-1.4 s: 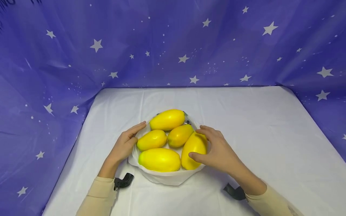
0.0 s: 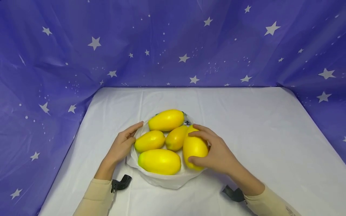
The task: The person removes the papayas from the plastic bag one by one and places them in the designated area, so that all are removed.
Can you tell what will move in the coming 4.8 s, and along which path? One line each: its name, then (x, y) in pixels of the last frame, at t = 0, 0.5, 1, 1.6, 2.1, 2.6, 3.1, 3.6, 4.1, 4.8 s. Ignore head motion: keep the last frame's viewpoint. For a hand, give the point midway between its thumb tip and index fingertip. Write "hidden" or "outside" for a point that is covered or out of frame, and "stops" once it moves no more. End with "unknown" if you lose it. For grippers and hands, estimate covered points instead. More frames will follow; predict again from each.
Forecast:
large yellow papaya: (195, 148) (210, 124) (222, 118) (222, 120) (227, 119) stops
right hand: (188, 148) (205, 124) (217, 115) (219, 116) (223, 110) (196, 120) (173, 139) (173, 144) (174, 145) (182, 139)

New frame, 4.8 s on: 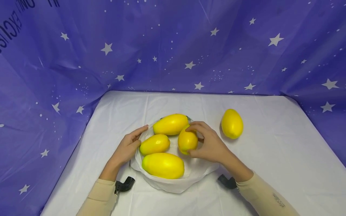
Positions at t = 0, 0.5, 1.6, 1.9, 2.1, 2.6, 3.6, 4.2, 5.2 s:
small orange-yellow papaya: (188, 140) (203, 130) (244, 118) (252, 120) (255, 121) (255, 128) (269, 135) stops
right hand: (186, 142) (203, 133) (245, 120) (253, 121) (256, 122) (256, 128) (257, 115) (227, 122) (183, 147)

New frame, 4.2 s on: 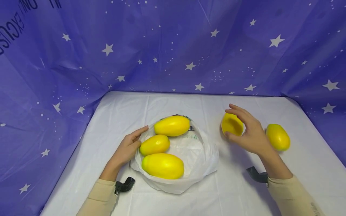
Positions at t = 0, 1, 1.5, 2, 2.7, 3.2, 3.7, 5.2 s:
large plump yellow papaya with green tip: (163, 166) (163, 166) (163, 166) (163, 167) (164, 167) (168, 166) (175, 160) (236, 119)
right hand: (227, 122) (183, 148) (170, 164) (166, 171) (166, 173) (171, 171) (179, 166) (240, 123)

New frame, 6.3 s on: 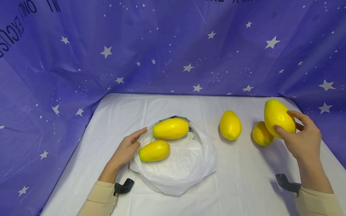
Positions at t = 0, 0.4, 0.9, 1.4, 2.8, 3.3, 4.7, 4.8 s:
large plump yellow papaya with green tip: (279, 119) (290, 128) (291, 133) (291, 134) stops
right hand: (282, 118) (293, 124) (296, 131) (294, 130) (240, 114) (221, 115) (176, 129) (175, 130)

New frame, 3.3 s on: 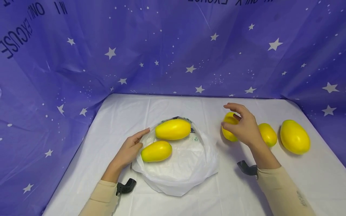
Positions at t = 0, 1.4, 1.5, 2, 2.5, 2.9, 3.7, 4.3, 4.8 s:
long yellow papaya: (174, 130) (173, 130) (173, 130) (172, 130) (173, 132) (173, 132) (184, 131) (197, 133) (214, 137)
right hand: (223, 116) (178, 129) (178, 130) (176, 134) (177, 134) (178, 135) (189, 135) (203, 138) (220, 143)

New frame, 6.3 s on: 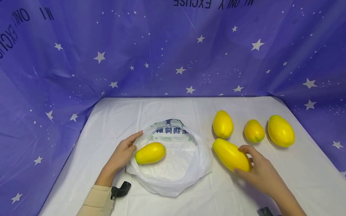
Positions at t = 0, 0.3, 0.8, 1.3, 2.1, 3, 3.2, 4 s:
right hand: (236, 160) (234, 158) (224, 152) (213, 150) (195, 142) (168, 145) (163, 145) (149, 160)

